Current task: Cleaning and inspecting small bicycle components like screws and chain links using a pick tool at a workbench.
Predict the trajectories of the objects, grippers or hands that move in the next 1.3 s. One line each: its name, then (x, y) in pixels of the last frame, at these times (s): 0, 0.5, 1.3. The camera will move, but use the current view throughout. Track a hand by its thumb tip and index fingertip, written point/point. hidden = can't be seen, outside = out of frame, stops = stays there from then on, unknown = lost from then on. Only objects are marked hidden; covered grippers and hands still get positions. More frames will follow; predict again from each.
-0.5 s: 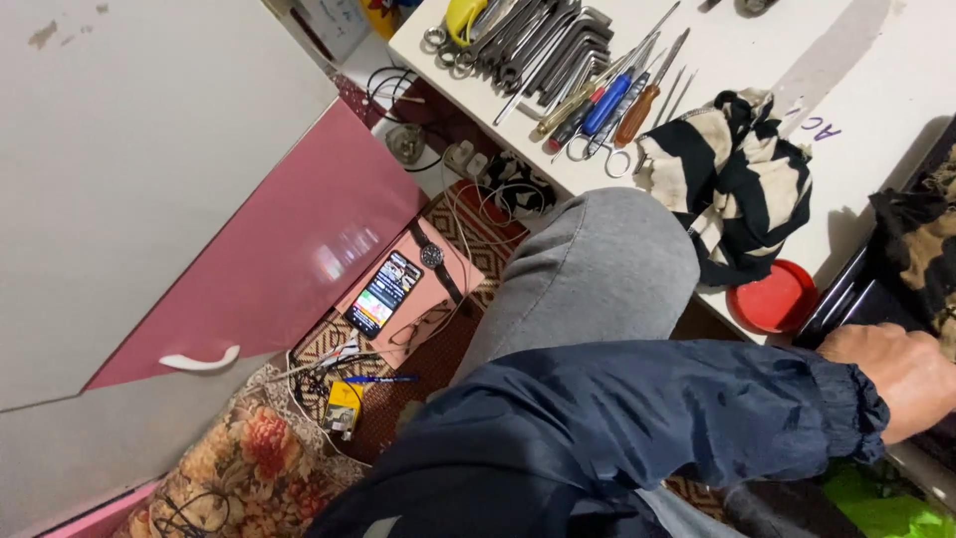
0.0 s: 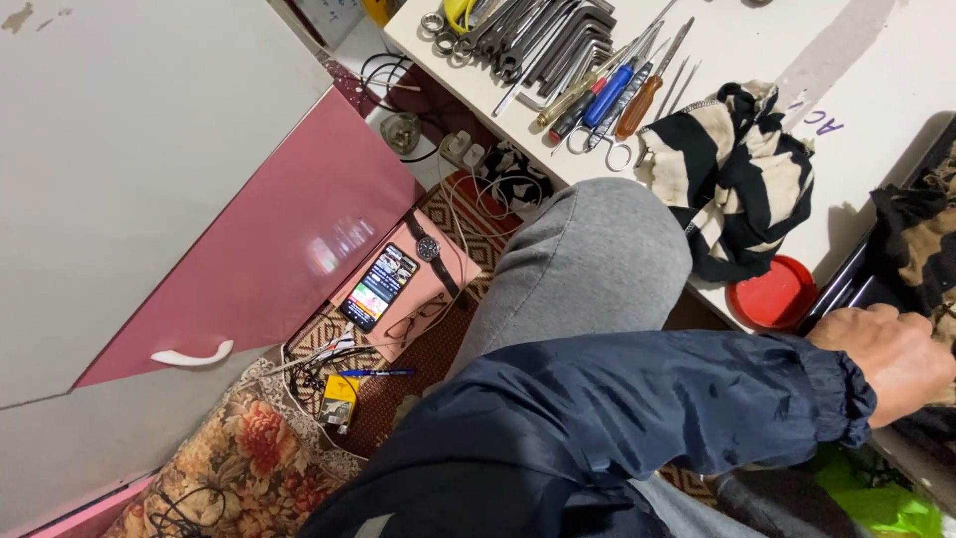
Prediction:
left hand: (924, 375)/(932, 354) (919, 368)/(935, 350) (878, 395)/(866, 333)

